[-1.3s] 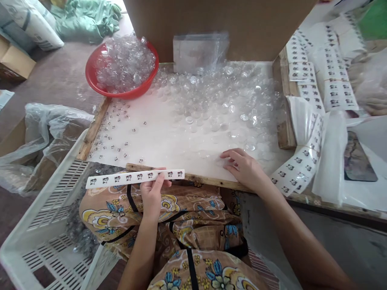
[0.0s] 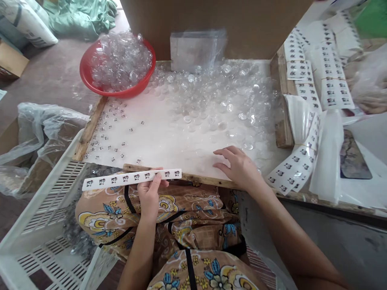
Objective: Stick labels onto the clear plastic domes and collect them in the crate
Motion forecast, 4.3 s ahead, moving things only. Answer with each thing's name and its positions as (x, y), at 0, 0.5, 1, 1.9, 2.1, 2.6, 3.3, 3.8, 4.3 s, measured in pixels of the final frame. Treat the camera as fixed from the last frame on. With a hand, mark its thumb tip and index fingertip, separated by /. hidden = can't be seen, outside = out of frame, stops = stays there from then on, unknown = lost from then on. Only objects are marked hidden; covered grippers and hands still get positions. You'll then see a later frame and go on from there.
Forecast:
white label strip: (132, 178) (139, 184) (133, 182) (114, 176) (112, 179) (126, 179) (124, 179) (124, 179) (127, 176)
left hand: (159, 174)/(161, 170) (165, 179)/(166, 175) (161, 176)/(164, 173) (144, 164)/(148, 160) (137, 162)/(142, 158) (147, 172)/(153, 169) (143, 170)/(149, 164) (138, 172)/(148, 165) (139, 172)/(152, 169)
right hand: (215, 161)/(212, 155) (212, 145)/(207, 139) (209, 143)/(210, 142) (162, 161)/(159, 164) (157, 145)/(158, 146) (152, 139)/(156, 139) (154, 139)/(151, 136) (155, 167)/(152, 171) (150, 148)/(153, 148)

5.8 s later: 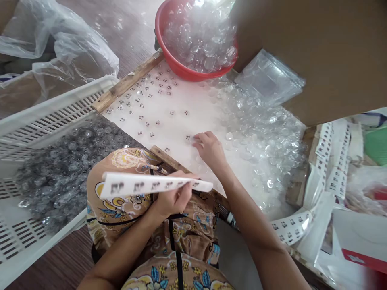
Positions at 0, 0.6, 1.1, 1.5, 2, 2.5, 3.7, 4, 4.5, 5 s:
white label strip: (157, 184) (163, 177) (162, 169) (169, 174) (171, 177) (170, 172) (172, 171) (173, 172) (173, 172) (178, 175)
left hand: (194, 183)/(199, 177) (183, 182)/(192, 181) (183, 172)/(185, 162) (188, 179)/(193, 177) (188, 182)/(194, 178) (185, 174)/(189, 167) (186, 176)/(184, 163) (185, 176)/(185, 164) (183, 173)/(188, 167) (187, 179)/(195, 178)
right hand: (197, 143)/(194, 140) (193, 151)/(189, 147) (190, 176)/(186, 168) (201, 181)/(197, 182) (189, 157)/(183, 159) (198, 175)/(195, 173) (195, 145)/(192, 144) (190, 178)/(187, 176) (198, 174)/(195, 177) (205, 157)/(208, 159)

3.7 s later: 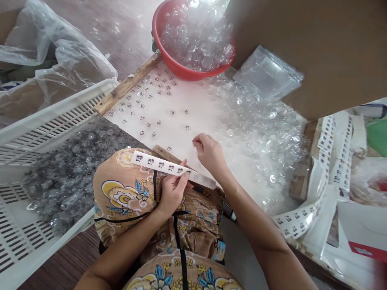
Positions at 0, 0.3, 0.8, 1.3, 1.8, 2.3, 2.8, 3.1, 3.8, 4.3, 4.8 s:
white label strip: (175, 169) (176, 169) (176, 170) (181, 173) (179, 172) (178, 169) (189, 175) (189, 178) (188, 177) (193, 176) (194, 178)
left hand: (188, 173)/(186, 160) (188, 173)/(187, 161) (185, 170)/(190, 164) (190, 176)/(197, 174) (189, 175)/(196, 173) (189, 177)/(189, 162) (184, 171)/(189, 166) (185, 171)/(190, 167) (185, 170)/(182, 157) (184, 171)/(189, 164) (183, 171)/(190, 167)
right hand: (196, 142)/(193, 142) (193, 174)/(189, 173) (200, 170)/(197, 174) (207, 154)/(210, 156) (195, 142)/(192, 137) (192, 175)/(189, 173) (199, 181)/(194, 183) (216, 148)/(218, 149) (205, 146)/(202, 138) (196, 177)/(190, 179) (216, 157)/(218, 158)

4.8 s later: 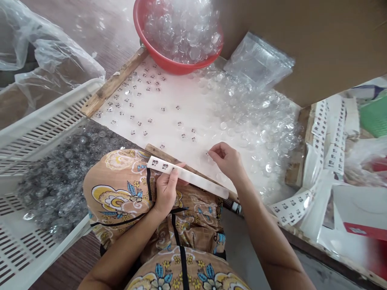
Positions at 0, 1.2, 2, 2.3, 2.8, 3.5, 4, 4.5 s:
white label strip: (187, 176) (194, 179) (192, 180) (192, 179) (196, 184) (200, 187) (200, 194) (185, 177)
left hand: (175, 170)/(183, 165) (176, 171)/(181, 164) (176, 171)/(180, 163) (177, 171)/(179, 161) (177, 172)/(183, 166) (177, 172)/(184, 166) (183, 174)/(187, 179) (190, 177)/(188, 178)
right hand: (209, 152)/(211, 153) (191, 178)/(185, 178) (193, 154)/(191, 149) (188, 159)/(185, 159) (198, 170)/(197, 172) (207, 147)/(204, 147) (183, 168)/(181, 166) (181, 172)/(178, 175)

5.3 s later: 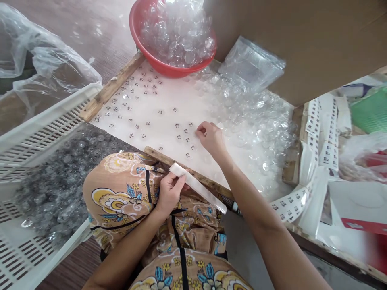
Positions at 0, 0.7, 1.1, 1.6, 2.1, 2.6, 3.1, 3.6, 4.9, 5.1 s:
white label strip: (198, 187) (198, 189) (197, 189) (189, 183) (198, 191) (200, 186) (207, 183) (211, 197) (227, 182) (315, 178)
left hand: (188, 176)/(189, 172) (187, 177)/(189, 175) (186, 175)/(186, 177) (186, 177)/(186, 178) (186, 177)/(186, 176) (189, 176)/(187, 172) (191, 169)/(189, 165) (197, 172)/(192, 172) (204, 167)/(194, 159) (203, 169)/(192, 161)
right hand: (199, 132)/(199, 133) (174, 158)/(181, 128) (125, 129)/(123, 111) (124, 102)/(120, 103) (180, 124)/(178, 121) (212, 162)/(208, 154) (225, 162)/(218, 156) (222, 190)/(214, 179) (236, 173)/(235, 175) (329, 175)/(321, 176)

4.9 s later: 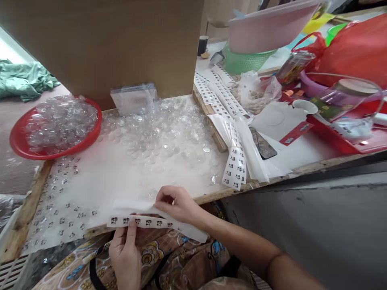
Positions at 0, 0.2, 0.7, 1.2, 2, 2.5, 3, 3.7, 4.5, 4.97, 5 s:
white label strip: (162, 213) (211, 157) (250, 149) (252, 161) hidden hidden hidden hidden hidden hidden hidden
white label strip: (151, 223) (152, 222) (151, 224) (152, 222) (112, 251) (117, 257) (115, 252) (111, 256) (101, 265) (104, 263) (104, 264)
left hand: (134, 219)/(130, 213) (132, 222)/(129, 217) (132, 224)/(129, 219) (128, 224)/(128, 218) (118, 245)/(122, 231) (135, 236)/(137, 231) (130, 234)/(133, 228) (134, 234)/(135, 227) (132, 232)/(132, 228) stops
right hand: (156, 204)/(159, 205) (212, 150)/(213, 152) (247, 137)/(251, 136) (238, 140)/(238, 134) (164, 217)/(163, 215) (156, 194)/(154, 195) (161, 184)/(160, 178) (159, 210)/(156, 216) (151, 217)/(150, 221) (170, 185)/(174, 186) (172, 183)/(177, 184)

